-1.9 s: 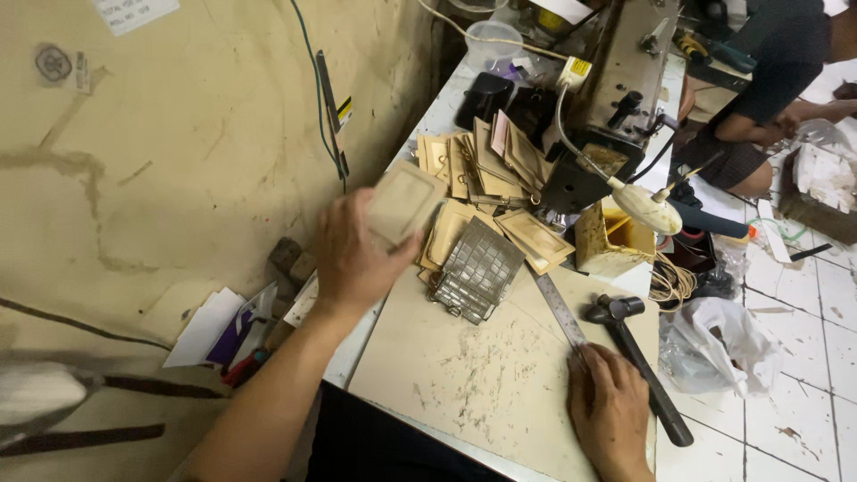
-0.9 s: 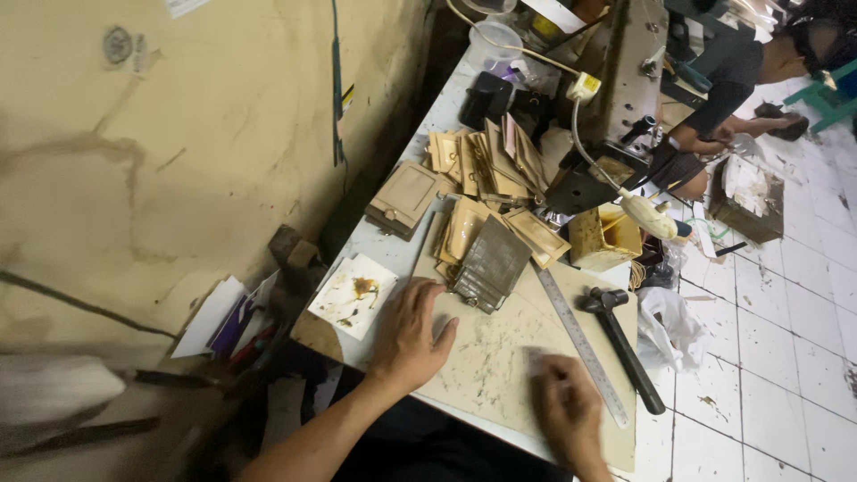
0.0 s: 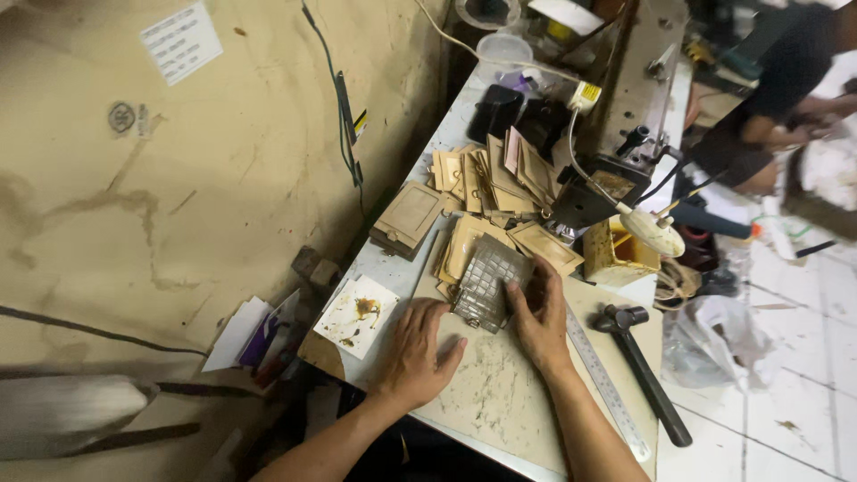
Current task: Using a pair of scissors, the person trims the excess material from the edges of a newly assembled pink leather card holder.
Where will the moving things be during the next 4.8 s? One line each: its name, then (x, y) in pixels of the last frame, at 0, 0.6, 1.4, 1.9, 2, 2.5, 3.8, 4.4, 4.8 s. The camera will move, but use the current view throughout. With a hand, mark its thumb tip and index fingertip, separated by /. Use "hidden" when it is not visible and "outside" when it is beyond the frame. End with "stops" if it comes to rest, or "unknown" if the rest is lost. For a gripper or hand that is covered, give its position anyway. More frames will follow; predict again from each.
dark olive-brown leather card holder: (491, 283) (500, 292) (578, 368) (524, 402) (515, 407) (527, 390) (522, 377) (528, 336) (541, 321)
left hand: (463, 340)/(448, 307) (472, 337)/(459, 307) (572, 397)/(544, 323) (529, 403)/(530, 352) (520, 407)/(523, 359) (539, 383)/(531, 345) (527, 356)/(524, 346) (517, 321)/(518, 339) (543, 342)/(531, 364)
right hand: (512, 285)/(533, 257) (525, 287)/(534, 272) (583, 312)/(566, 300) (516, 307)/(496, 310) (509, 310)/(487, 309) (539, 301)/(511, 300) (562, 322)/(529, 331) (554, 328)/(575, 308) (545, 354)/(551, 338)

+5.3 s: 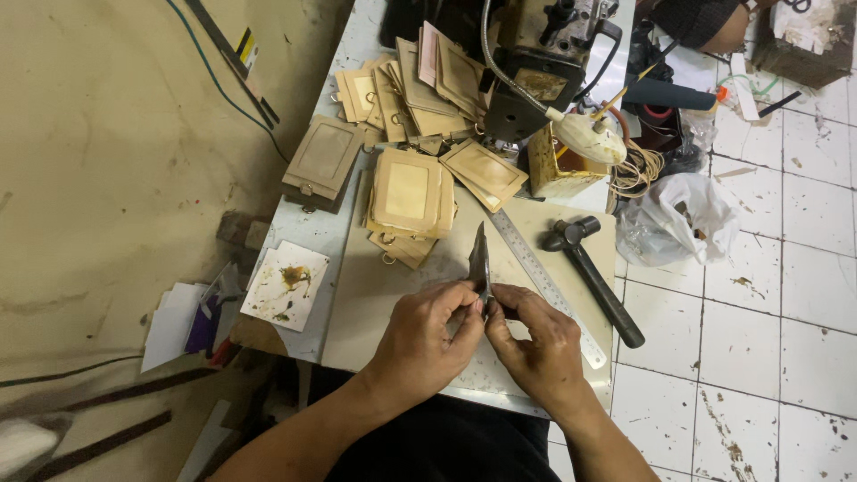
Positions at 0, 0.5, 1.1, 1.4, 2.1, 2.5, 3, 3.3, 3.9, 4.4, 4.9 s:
dark olive-brown leather card holder: (481, 272) (482, 265) (492, 265) (492, 267) (479, 265) (499, 281) (507, 290) (494, 276) (482, 268) stops
left hand: (475, 307)/(469, 321) (478, 304)/(474, 305) (500, 294)/(491, 298) (510, 297)/(501, 301) (455, 278)/(469, 264) (519, 335)/(527, 298) (506, 304)/(513, 283) (485, 281)/(483, 257) (474, 281)/(456, 229) (458, 271)/(435, 228) (468, 276)/(445, 230)
right hand: (493, 306)/(494, 295) (497, 303)/(502, 277) (523, 310)/(514, 276) (529, 312)/(522, 276) (511, 291)/(506, 279) (525, 325)/(519, 310) (549, 333)/(544, 306) (481, 332)/(485, 307) (470, 319)/(472, 314) stops

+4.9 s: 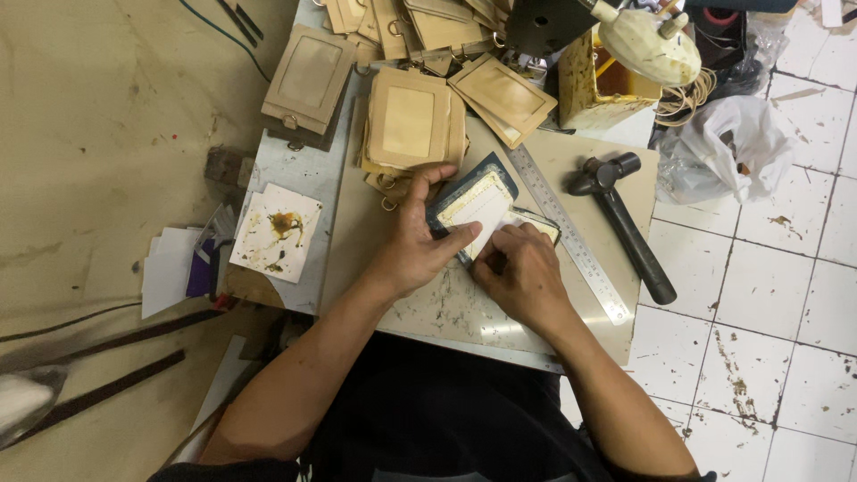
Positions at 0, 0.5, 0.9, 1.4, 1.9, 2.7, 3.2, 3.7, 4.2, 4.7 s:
dark olive-brown leather card holder: (490, 220) (493, 219) (494, 218) (510, 243) (500, 239) (515, 246) (524, 251) (529, 260) (547, 276) (535, 266)
left hand: (477, 225)/(451, 170) (480, 225)/(457, 167) (484, 232)/(461, 175) (475, 243)/(469, 235) (496, 237)/(460, 186) (512, 247)/(475, 182) (521, 253)/(479, 182) (530, 264)/(489, 195) (542, 277)/(508, 215) (538, 264)/(504, 202)
right hand: (473, 269)/(483, 266) (482, 268)/(486, 266) (492, 271)/(498, 271) (538, 229)/(538, 236) (604, 234)/(614, 203) (563, 278)/(595, 245) (580, 267)/(595, 237) (578, 248)/(577, 242) (600, 235)/(594, 238) (583, 244)/(588, 231)

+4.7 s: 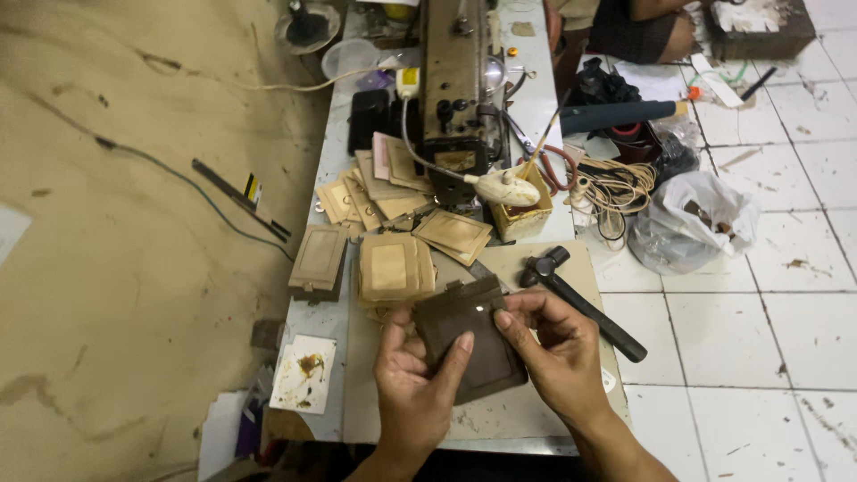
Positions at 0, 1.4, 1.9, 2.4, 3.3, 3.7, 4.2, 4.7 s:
dark olive-brown leather card holder: (470, 340) (437, 320) (447, 328) (474, 326) (458, 364) (460, 366) stops
left hand: (467, 337)/(437, 301) (431, 320)/(403, 292) (444, 330)/(414, 299) (469, 349)/(446, 292) (460, 360)/(454, 304) (462, 360)/(464, 315) (465, 357)/(470, 335) (467, 357)/(473, 334)
right hand: (499, 317)/(500, 307) (492, 353)/(499, 331) (503, 342)/(499, 347) (505, 326)/(523, 291) (491, 387)/(494, 323) (501, 374)/(505, 316) (505, 359)/(511, 332) (503, 355)/(505, 333)

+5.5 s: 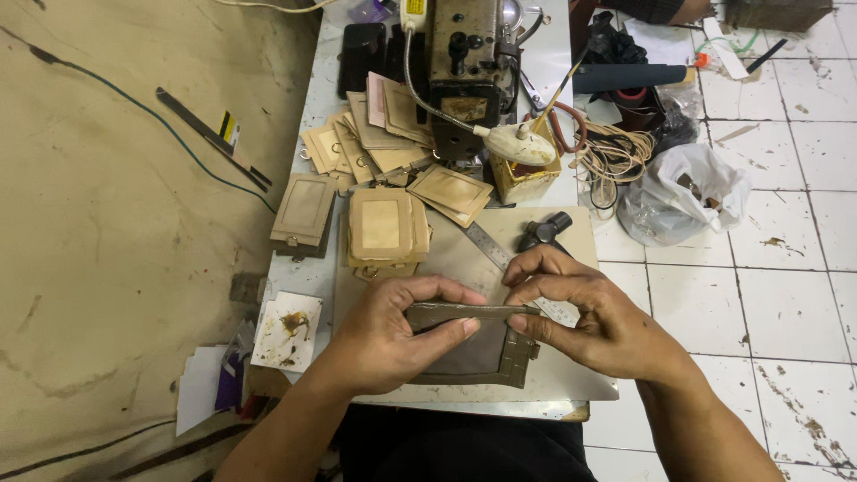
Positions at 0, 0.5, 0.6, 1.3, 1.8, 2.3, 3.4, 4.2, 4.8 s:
dark olive-brown leather card holder: (471, 343) (479, 334) (479, 333) (477, 328) (479, 335) (478, 331) (452, 270) (475, 293) (473, 284)
left hand: (476, 325)/(482, 308) (481, 327)/(480, 313) (480, 327)/(476, 314) (475, 324)/(470, 298) (467, 320)/(464, 298) (475, 318)/(472, 306) (433, 283)/(424, 260) (439, 287)/(432, 301) (436, 290)/(438, 300)
right hand: (515, 326)/(502, 316) (503, 321)/(494, 314) (506, 319)/(502, 320) (490, 317)/(478, 289) (488, 315)/(484, 319) (477, 316)/(478, 316) (496, 298)/(497, 303) (514, 277)/(516, 288) (511, 276)/(514, 285)

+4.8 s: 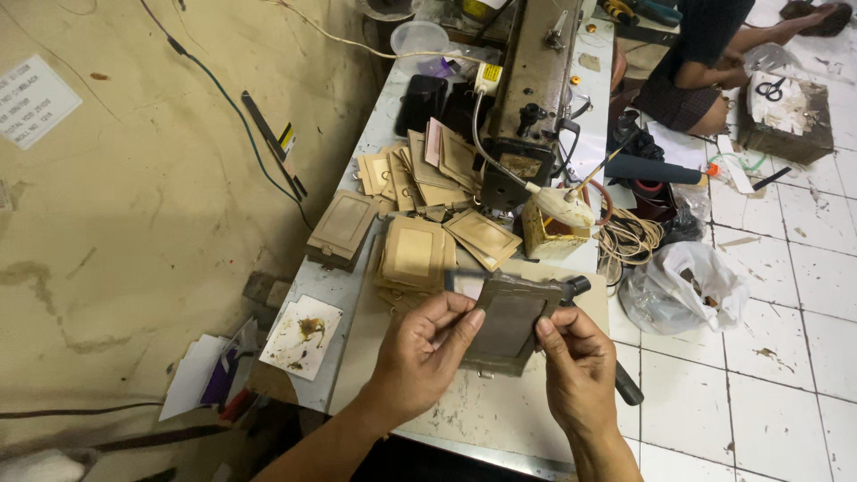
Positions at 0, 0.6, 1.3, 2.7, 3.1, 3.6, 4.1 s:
dark olive-brown leather card holder: (509, 323) (456, 333) (458, 335) (469, 332) stops
left hand: (480, 319)/(479, 330) (439, 372)/(455, 358) (449, 366)/(442, 377) (459, 359)/(449, 376) stops
right hand: (542, 323)/(543, 333) (463, 392)/(468, 365) (468, 379)/(464, 368) (469, 381)/(485, 387) (471, 381)/(481, 384) stops

